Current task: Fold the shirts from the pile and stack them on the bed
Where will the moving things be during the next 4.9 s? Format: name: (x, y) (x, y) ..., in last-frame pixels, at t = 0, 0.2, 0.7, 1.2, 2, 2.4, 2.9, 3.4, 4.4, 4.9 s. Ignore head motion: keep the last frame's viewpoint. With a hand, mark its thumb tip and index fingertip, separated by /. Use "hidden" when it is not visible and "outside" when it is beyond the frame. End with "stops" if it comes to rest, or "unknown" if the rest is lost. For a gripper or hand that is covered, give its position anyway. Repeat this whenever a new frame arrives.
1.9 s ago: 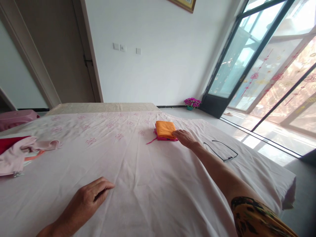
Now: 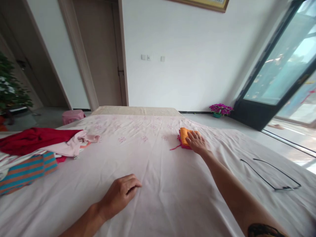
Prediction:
red T-shirt with white lettering: (37, 139) (37, 139) (37, 139) (37, 139) (37, 139) (37, 139) (42, 137) (55, 152) (104, 160) (105, 160)
left hand: (135, 187)/(141, 189) (133, 187)/(141, 189) (127, 180)/(134, 178) (116, 169)/(119, 160) (101, 164)/(97, 154) (80, 159)/(75, 147) (30, 141)/(22, 140) (109, 145)/(114, 140) (118, 165)/(120, 159) (118, 166)/(121, 160)
right hand: (188, 139)/(188, 133) (189, 139)/(188, 134) (164, 159)/(165, 150) (164, 159)/(164, 152) (165, 158)/(165, 152) (165, 159)/(165, 152) (165, 159)/(163, 152) (165, 160)/(163, 153) (176, 157)/(176, 153) (194, 151)/(194, 150)

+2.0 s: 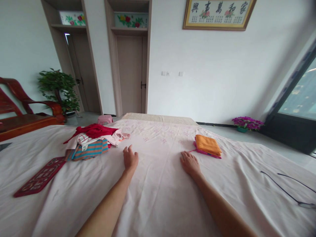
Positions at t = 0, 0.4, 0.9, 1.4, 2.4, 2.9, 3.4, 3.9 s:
red T-shirt with white lettering: (94, 131) (94, 131) (98, 131) (112, 139) (133, 154) (133, 154) (135, 158) (137, 158)
left hand: (134, 153)/(132, 146) (123, 146)/(121, 139) (100, 131)/(96, 130) (147, 136)/(148, 135) (145, 156)/(146, 153) (146, 156)/(147, 153) (144, 152)/(146, 152) (128, 148)/(126, 146)
right hand: (182, 158)/(182, 153) (182, 158)/(181, 153) (182, 158)/(180, 153) (182, 158)/(180, 153) (191, 158)/(191, 155) (209, 156)/(209, 155) (210, 159)/(208, 158) (180, 160)/(178, 159)

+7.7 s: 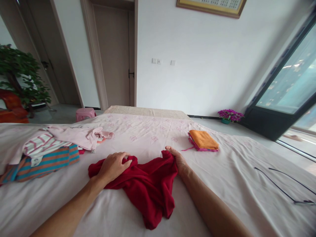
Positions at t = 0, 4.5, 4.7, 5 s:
red T-shirt with white lettering: (143, 181) (151, 93) (150, 108) (147, 142)
left hand: (130, 160)/(130, 157) (101, 68)/(98, 59) (104, 101)/(105, 96) (105, 163)/(111, 160)
right hand: (168, 150)/(166, 150) (197, 90)/(197, 89) (190, 119)/(188, 117) (186, 162)/(176, 154)

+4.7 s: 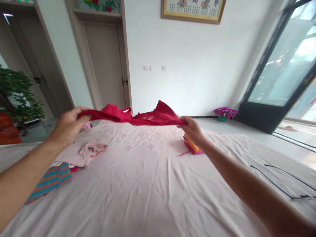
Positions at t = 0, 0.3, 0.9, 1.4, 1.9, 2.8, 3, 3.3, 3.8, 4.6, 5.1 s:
red T-shirt with white lettering: (138, 118) (140, 152) (142, 166) (141, 167) (143, 168) (143, 167) (141, 166) (142, 167) (141, 167) (142, 167) (142, 163)
left hand: (91, 117)/(93, 112) (97, 180)/(104, 175) (90, 226)/(100, 221) (133, 147)/(129, 142) (124, 148)/(122, 144) (121, 148)/(120, 144) (131, 152)/(130, 147) (129, 169)/(129, 158) (107, 175)/(108, 166) (87, 226)/(100, 214) (106, 179)/(107, 178)
right hand: (179, 126)/(177, 123) (181, 169)/(171, 161) (200, 179)/(192, 181) (151, 153)/(152, 144) (166, 144)/(169, 139) (165, 141)/(169, 136) (155, 150)/(158, 143) (153, 168)/(154, 157) (180, 164)/(179, 157) (188, 193)/(182, 186) (185, 174)/(182, 174)

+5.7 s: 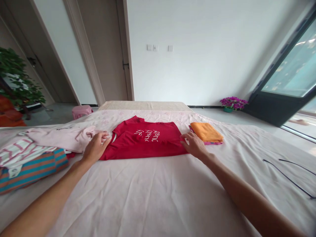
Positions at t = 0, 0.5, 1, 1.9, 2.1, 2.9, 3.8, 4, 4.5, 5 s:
red T-shirt with white lettering: (146, 141) (145, 141) (143, 156) (146, 152) stops
left hand: (110, 139)/(107, 136) (96, 160)/(105, 158) (109, 157)/(109, 157) (118, 143)/(117, 136) (126, 147)/(130, 144) (135, 156)/(136, 145) (133, 153)/(136, 146) (139, 161)/(142, 148) (127, 151)/(126, 142) (123, 148)/(121, 141)
right hand: (182, 142)/(181, 139) (188, 151)/(181, 153) (180, 155)/(178, 153) (179, 148)/(178, 146) (174, 151)/(170, 150) (164, 165)/(161, 150) (175, 155)/(174, 145) stops

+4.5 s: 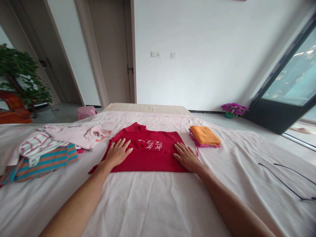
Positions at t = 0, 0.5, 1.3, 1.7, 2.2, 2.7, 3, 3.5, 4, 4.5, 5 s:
red T-shirt with white lettering: (147, 151) (147, 151) (149, 151) (149, 151) (146, 153) (147, 155) (148, 156) (146, 151) (145, 156) (147, 157) (147, 158)
right hand: (175, 155)/(174, 147) (175, 155)/(173, 147) (167, 140)/(167, 139) (169, 134)/(167, 131) (173, 136)/(170, 136) (178, 144)/(173, 144) (179, 147)/(174, 147) (177, 135)/(174, 135) (181, 147)/(177, 148) (185, 160)/(180, 161) (186, 159)/(180, 160)

